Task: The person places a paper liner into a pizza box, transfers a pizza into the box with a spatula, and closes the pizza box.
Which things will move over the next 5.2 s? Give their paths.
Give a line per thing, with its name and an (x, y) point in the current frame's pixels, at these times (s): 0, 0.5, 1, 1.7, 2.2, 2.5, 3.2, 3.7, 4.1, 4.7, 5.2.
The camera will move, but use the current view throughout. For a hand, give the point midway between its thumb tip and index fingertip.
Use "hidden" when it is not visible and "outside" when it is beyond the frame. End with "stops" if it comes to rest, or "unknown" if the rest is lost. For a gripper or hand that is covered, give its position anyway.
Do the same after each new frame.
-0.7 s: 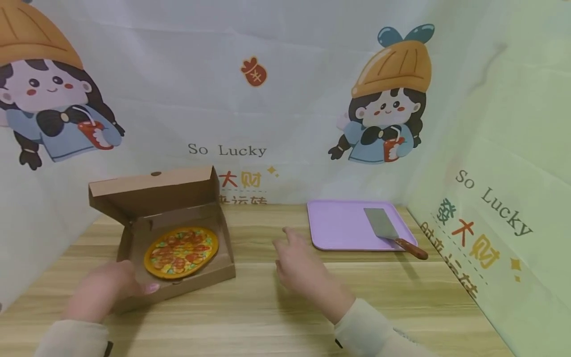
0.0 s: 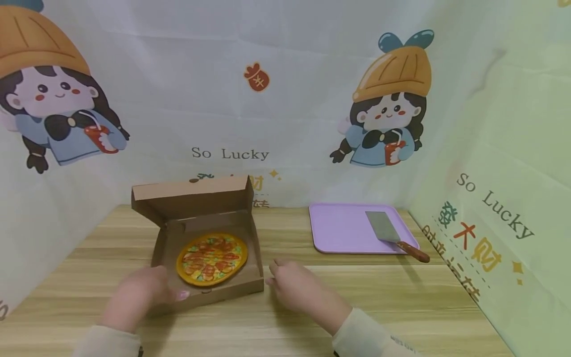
cardboard pizza box: (203, 245) (225, 248) (240, 254) (256, 257) (256, 256) (254, 257) (254, 257) (252, 262) (253, 266) stops
left hand: (179, 281) (198, 285) (211, 292) (222, 295) (215, 280) (195, 228) (206, 198) (208, 213) (209, 243) (213, 268) (214, 247)
right hand: (264, 267) (269, 276) (282, 290) (295, 297) (298, 283) (301, 249) (298, 206) (293, 217) (293, 236) (294, 271) (293, 240)

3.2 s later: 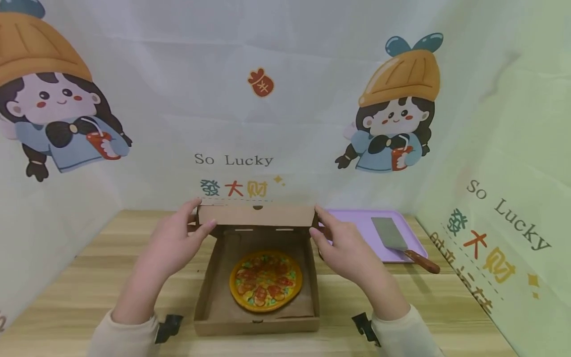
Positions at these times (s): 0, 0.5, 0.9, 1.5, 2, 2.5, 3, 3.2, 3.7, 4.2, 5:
left hand: (210, 207) (211, 222) (212, 253) (217, 279) (218, 257) (220, 246) (224, 274) (224, 279) (224, 287) (235, 295) unknown
right hand: (304, 215) (299, 226) (298, 246) (300, 282) (298, 249) (301, 240) (302, 272) (303, 276) (305, 282) (302, 286) unknown

